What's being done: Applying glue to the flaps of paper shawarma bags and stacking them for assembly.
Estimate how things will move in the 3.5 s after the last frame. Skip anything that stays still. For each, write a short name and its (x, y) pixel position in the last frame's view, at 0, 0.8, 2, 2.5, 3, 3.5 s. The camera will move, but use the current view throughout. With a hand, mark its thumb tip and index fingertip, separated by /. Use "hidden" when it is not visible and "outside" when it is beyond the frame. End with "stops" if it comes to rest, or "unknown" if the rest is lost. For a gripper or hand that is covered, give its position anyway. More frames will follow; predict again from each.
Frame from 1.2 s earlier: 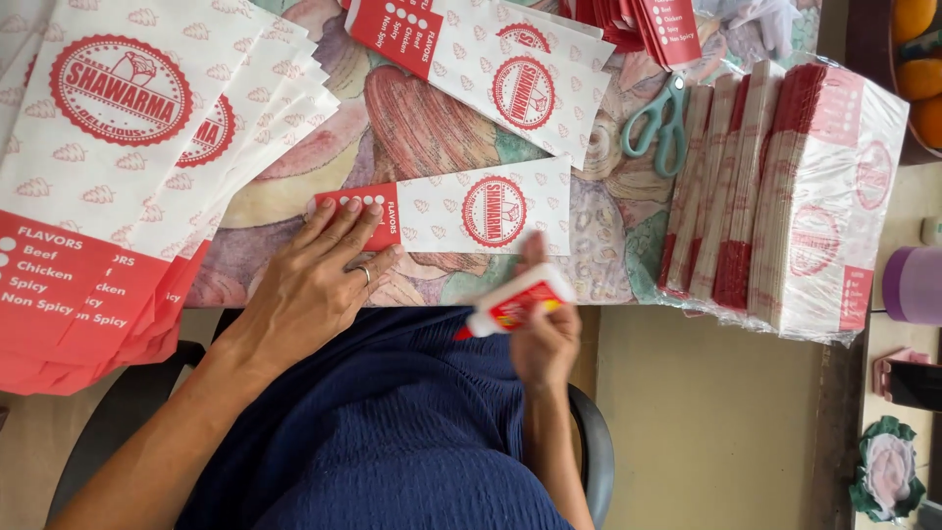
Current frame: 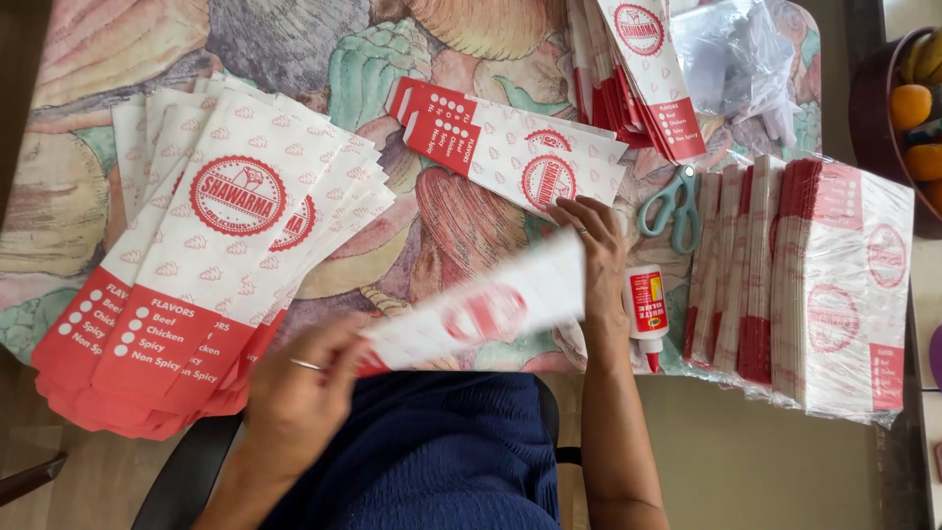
red and white shawarma paper bag: (468, 312) (458, 267) (476, 274) (461, 269) (465, 265) (453, 273)
white glue bottle with red nozzle: (648, 306) (648, 306) (636, 316) (508, 312) (500, 302) (531, 350)
left hand: (355, 345)/(347, 326) (426, 311)/(430, 304) (410, 269)/(407, 275) (411, 266)/(408, 268) (416, 278)/(417, 280) (430, 333)/(432, 304)
right hand: (558, 226)/(553, 206) (530, 304)/(522, 298) (621, 314)/(653, 305) (494, 320)/(527, 300) (496, 307)/(527, 282) (542, 349)/(540, 302)

